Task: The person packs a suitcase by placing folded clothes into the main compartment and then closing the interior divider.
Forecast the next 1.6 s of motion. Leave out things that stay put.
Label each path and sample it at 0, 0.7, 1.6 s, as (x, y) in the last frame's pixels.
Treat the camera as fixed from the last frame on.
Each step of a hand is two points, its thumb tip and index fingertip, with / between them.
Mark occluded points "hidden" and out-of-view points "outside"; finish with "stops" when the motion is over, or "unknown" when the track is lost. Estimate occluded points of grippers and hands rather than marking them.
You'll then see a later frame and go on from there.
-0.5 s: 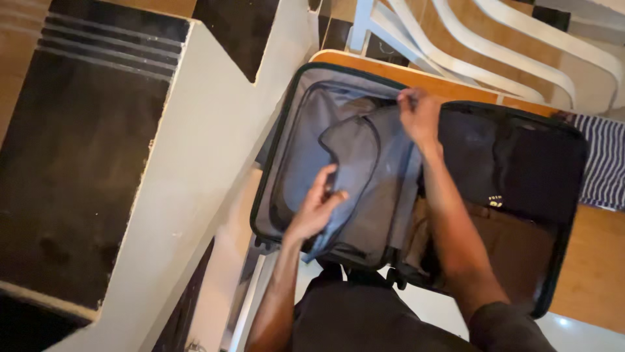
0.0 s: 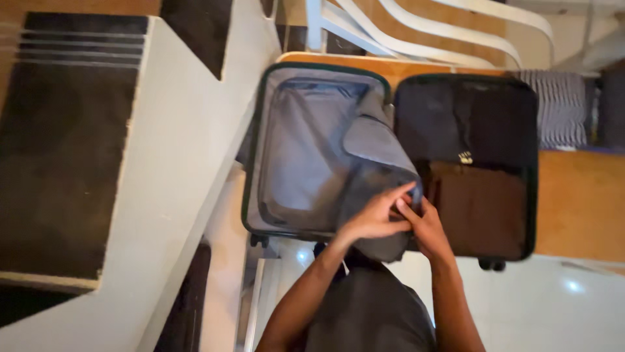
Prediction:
grey fabric suitcase divider flap: (377, 176) (401, 184) (415, 187)
left hand: (409, 224)/(416, 183) (383, 191)/(361, 175) (432, 142)/(417, 123)
right hand: (406, 203)/(400, 197) (444, 191)/(441, 189) (416, 117)/(407, 110)

